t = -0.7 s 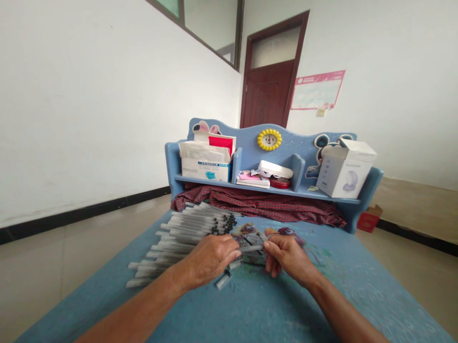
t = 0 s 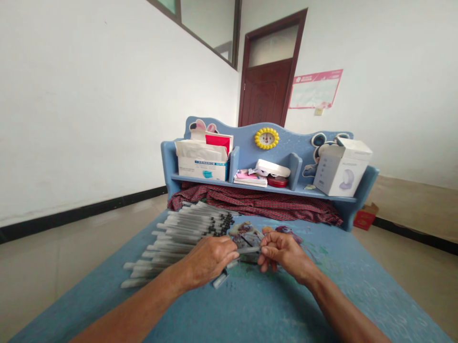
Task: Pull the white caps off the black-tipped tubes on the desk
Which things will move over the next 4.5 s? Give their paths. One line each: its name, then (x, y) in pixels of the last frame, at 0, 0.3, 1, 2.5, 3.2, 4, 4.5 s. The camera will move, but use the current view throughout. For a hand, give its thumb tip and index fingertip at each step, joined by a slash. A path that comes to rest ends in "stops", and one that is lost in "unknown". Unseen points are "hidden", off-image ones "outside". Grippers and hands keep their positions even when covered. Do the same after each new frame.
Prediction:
translucent pen with black tip: (248, 251) (248, 250) (248, 248) (251, 258) (250, 260) (273, 282) hidden
left hand: (237, 253)/(231, 260) (238, 253)/(233, 259) (234, 251)/(229, 258) (239, 260)/(234, 266) (238, 264)/(231, 270) (197, 306)/(176, 328) (239, 253)/(235, 254)
right hand: (259, 248)/(263, 250) (260, 244)/(262, 252) (263, 249)/(262, 249) (259, 260)/(258, 256) (262, 261)/(268, 275) (299, 280)/(318, 300) (269, 244)/(268, 241)

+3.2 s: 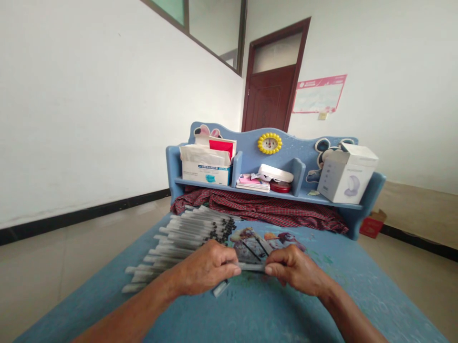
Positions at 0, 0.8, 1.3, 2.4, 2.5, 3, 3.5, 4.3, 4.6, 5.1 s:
translucent pen with black tip: (252, 268) (275, 292) hidden (276, 254) (276, 254) (276, 254) hidden hidden hidden hidden
translucent pen with black tip: hidden hidden hidden hidden hidden hidden hidden (209, 247) (239, 250) (245, 247)
white translucent pen cap: hidden (212, 317) hidden (237, 256) (237, 256) (237, 256) (237, 256) (237, 256) hidden hidden
left hand: (239, 272)/(232, 278) (197, 316)/(176, 338) (240, 259)/(237, 260) (189, 241)/(193, 241) (188, 239)/(191, 238) (190, 246)/(190, 246) (186, 248)/(188, 246) (207, 248)/(208, 250) (233, 257)/(231, 261) (241, 250)/(237, 253)
right hand: (264, 270)/(270, 285) (302, 292)/(322, 314) (271, 251)/(271, 247) (277, 254)/(276, 258) (276, 251)/(275, 257) (276, 247)/(278, 257) (273, 247)/(275, 257) (258, 257)/(261, 270) (254, 251)/(258, 274) (255, 244)/(261, 257)

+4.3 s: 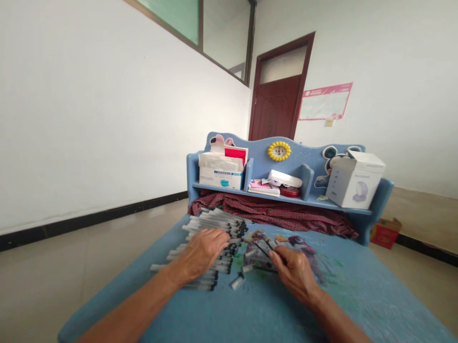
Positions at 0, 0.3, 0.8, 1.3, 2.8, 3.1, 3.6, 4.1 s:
translucent pen with black tip: (228, 242) (255, 245) (260, 243) (257, 248) (258, 249) (258, 248) (258, 249) (255, 248)
left hand: (226, 242)/(227, 245) (250, 251)/(248, 255) (257, 245)/(252, 248) (251, 251)/(247, 255) (253, 250)/(250, 255) (253, 250)/(249, 256) (252, 252)/(249, 257) (248, 250)/(246, 255)
right hand: (272, 252)/(274, 265) (268, 246)/(272, 268) (269, 239)/(275, 252) (265, 250)/(273, 262) (265, 245)/(271, 257) (265, 246)/(270, 256) (265, 249)/(270, 254) (269, 248)/(275, 253)

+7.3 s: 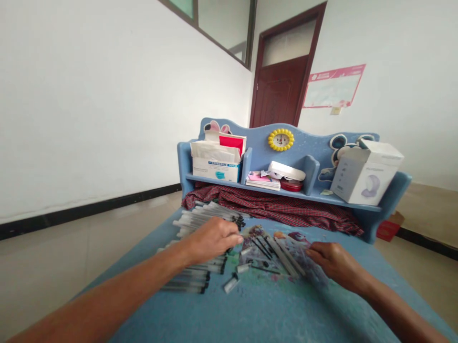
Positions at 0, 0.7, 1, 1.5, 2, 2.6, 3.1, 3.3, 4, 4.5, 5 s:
translucent pen with black tip: hidden hidden hidden hidden (259, 243) (259, 242) (260, 244) (260, 245) (261, 249) (261, 249) (259, 255)
left hand: (237, 237)/(227, 246) (233, 245)/(230, 246) (196, 256)/(197, 261) (208, 252)/(208, 254) (251, 247)/(248, 248) (247, 243)/(243, 247) (249, 245)/(244, 250) (249, 246)/(244, 251) (250, 249)/(247, 253) (249, 250)/(246, 255) (246, 254)/(241, 260)
right hand: (311, 250)/(320, 266) (274, 251)/(279, 251) (275, 248)/(278, 251) (274, 248)/(278, 255) (271, 239)/(280, 261) (271, 240)/(280, 255) (272, 242)/(283, 259) (273, 242)/(284, 259) (274, 245)/(285, 261) (273, 249)/(284, 262) (271, 254)/(284, 267)

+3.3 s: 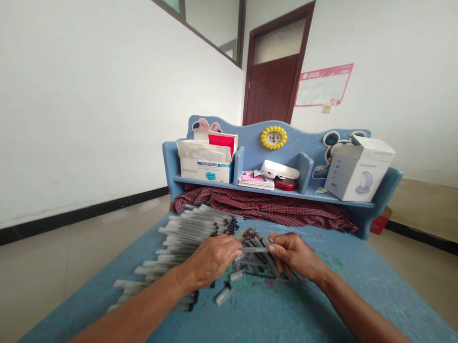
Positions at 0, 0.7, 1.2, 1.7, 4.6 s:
translucent pen with black tip: (254, 250) (255, 254) (256, 254) (253, 260) hidden
left hand: (242, 252)/(237, 257) (243, 255)/(240, 260) (242, 256)/(240, 261) (239, 261)/(234, 267) unknown
right hand: (268, 246)/(280, 263) (269, 249)/(281, 266) (267, 253)/(280, 267) (266, 259)/(280, 272) unknown

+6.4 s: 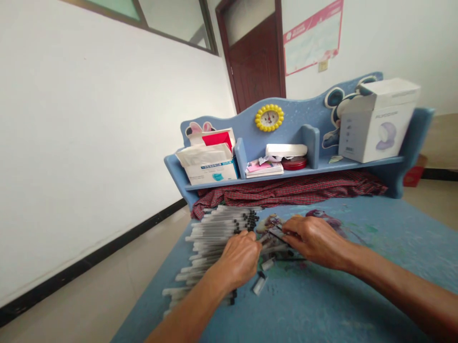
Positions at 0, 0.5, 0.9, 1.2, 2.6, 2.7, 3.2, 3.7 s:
translucent pen with black tip: (268, 237) (277, 241) (278, 238) (278, 235) (276, 236) stops
left hand: (255, 255)/(256, 258) (265, 249)/(268, 248) (264, 247)/(268, 246) (262, 245)/(267, 243) (261, 245)/(265, 245) (261, 245)/(265, 245) (260, 246)/(260, 258) (259, 246)/(258, 258)
right hand: (287, 236)/(290, 242) (286, 232)/(302, 246) (290, 224)/(311, 243) (291, 227)/(301, 236) (289, 230)/(299, 236) (290, 228)/(298, 236) (294, 232)/(297, 231) (292, 234)/(287, 233)

